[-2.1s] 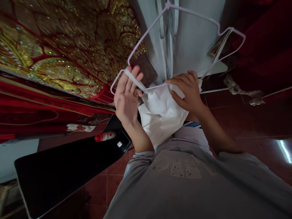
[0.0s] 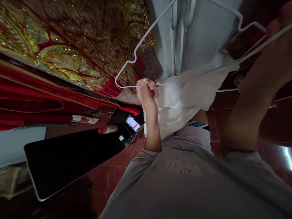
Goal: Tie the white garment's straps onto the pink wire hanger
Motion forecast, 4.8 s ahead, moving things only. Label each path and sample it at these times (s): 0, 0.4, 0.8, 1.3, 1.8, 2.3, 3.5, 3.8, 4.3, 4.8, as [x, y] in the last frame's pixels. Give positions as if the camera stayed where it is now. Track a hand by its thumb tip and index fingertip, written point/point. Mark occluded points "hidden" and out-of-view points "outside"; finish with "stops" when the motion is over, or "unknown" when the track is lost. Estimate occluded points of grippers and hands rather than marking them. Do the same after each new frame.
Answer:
pink wire hanger: [187, 43] [194, 42] [188, 41] [191, 41] [194, 40] [196, 39] [192, 39] [189, 40] [187, 41] [184, 41]
white strappy garment: [180, 102] [179, 105] [173, 107] [168, 107] [170, 107] [169, 107] [181, 103] [178, 103] [174, 104] [172, 105]
left hand: [142, 78]/[147, 84] [144, 77]/[151, 84] [141, 78]/[147, 82] [125, 92]/[123, 91] [139, 82]/[131, 73] [146, 77]/[142, 69] [143, 77]/[145, 81] stops

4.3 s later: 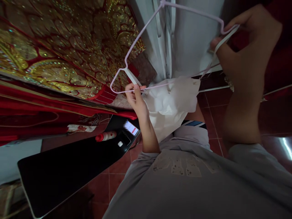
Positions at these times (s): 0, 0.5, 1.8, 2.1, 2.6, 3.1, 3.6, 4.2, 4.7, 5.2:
pink wire hanger: [173, 46] [171, 46] [176, 46] [177, 46] [171, 48] [165, 48] [165, 49] [175, 46] [178, 45] [179, 46]
white strappy garment: [168, 106] [166, 107] [165, 111] [166, 111] [166, 111] [168, 109] [167, 107] [168, 110] [167, 109] [162, 111]
left hand: [134, 85]/[136, 85] [133, 83]/[136, 85] [124, 83]/[123, 67] unknown
right hand: [214, 43]/[216, 35] [197, 56]/[208, 26] [175, 84]/[167, 81] [177, 83]/[168, 80] [176, 87]/[169, 81] [195, 66]/[199, 58] [218, 49]/[242, 11] [194, 73]/[198, 60] [183, 75]/[180, 72] [183, 75]/[180, 72]

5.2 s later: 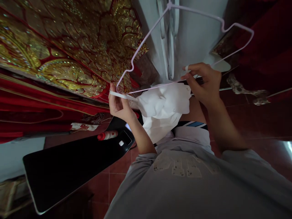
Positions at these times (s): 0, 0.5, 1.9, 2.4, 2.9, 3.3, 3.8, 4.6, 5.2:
white strappy garment: [163, 111] [166, 109] [169, 113] [171, 115] [168, 112] [168, 111] [177, 107] [165, 110] [165, 110]
left hand: [123, 95]/[115, 86] [145, 82]/[135, 73] [176, 145]/[172, 147] [194, 136]/[192, 137] [140, 103]/[137, 103] [137, 84]/[137, 78] [137, 81]/[142, 83] [142, 93]/[146, 91] [112, 99]/[109, 90]
right hand: [184, 76]/[182, 73] [186, 75]/[184, 73] [188, 75]/[184, 73] [187, 75]/[184, 73] [185, 76]/[182, 75] [192, 78]/[184, 73] [273, 24]/[286, 9] [179, 84]/[174, 78] [177, 85]/[171, 84]

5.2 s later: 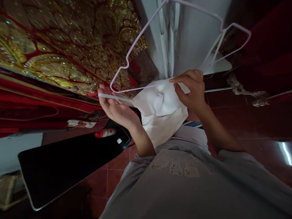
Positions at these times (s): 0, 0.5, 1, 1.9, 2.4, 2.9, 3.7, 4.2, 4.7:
pink wire hanger: [179, 45] [176, 44] [172, 46] [173, 48] [173, 47] [179, 45] [182, 47] [177, 47] [180, 46]
white strappy garment: [162, 111] [170, 108] [170, 109] [175, 107] [168, 113] [162, 113] [162, 116] [165, 111] [173, 106]
left hand: [108, 98]/[104, 88] [128, 84]/[140, 93] [133, 85]/[140, 92] [135, 84]/[140, 89] [139, 86]/[144, 90] [113, 100]/[110, 96] [136, 75]/[126, 69] [113, 87]/[127, 89] [114, 90]/[131, 94]
right hand: [176, 84]/[169, 83] [189, 84]/[187, 76] [206, 69]/[212, 68] [250, 56]/outside [181, 83]/[182, 67] [187, 83]/[190, 69] [195, 82]/[193, 67] [188, 83]/[187, 71] [257, 44]/[254, 37]

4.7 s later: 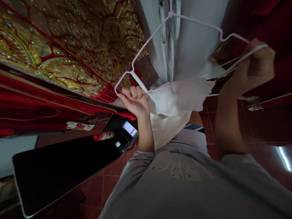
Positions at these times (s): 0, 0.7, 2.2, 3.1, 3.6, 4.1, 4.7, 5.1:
white strappy garment: [173, 108] [170, 110] [163, 115] [172, 111] [171, 112] [176, 109] [173, 112] [169, 112]
left hand: [118, 92]/[134, 96] [113, 89]/[129, 97] [126, 96]/[123, 89] [141, 89]/[141, 93] [139, 88]/[140, 90] [138, 87]/[141, 88] [143, 87]/[144, 89] [125, 97]/[125, 91]
right hand: [247, 54]/[244, 48] [215, 53]/[221, 33] [172, 96]/[167, 87] [203, 74]/[207, 74] [210, 68]/[214, 56] [243, 64]/[261, 42] [182, 88]/[186, 68] [189, 82]/[194, 64]

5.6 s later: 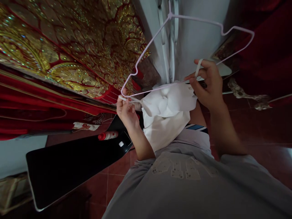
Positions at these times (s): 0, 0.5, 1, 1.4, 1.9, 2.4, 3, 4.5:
white strappy garment: [167, 113] [166, 114] [166, 115] [166, 112] [169, 111] [177, 107] [171, 110] [166, 115]
left hand: [129, 98]/[126, 96] [127, 88]/[127, 83] [139, 81]/[134, 81] [139, 82]/[117, 77] [140, 87]/[142, 85] [141, 85]/[142, 85] [139, 84]/[139, 87] [125, 93]/[126, 77]
right hand: [189, 82]/[195, 63] [187, 86]/[188, 72] [185, 86]/[185, 75] [186, 85]/[185, 77] [200, 78]/[193, 71] [255, 43]/[274, 24] [211, 54]/[214, 46] [175, 93]/[170, 86]

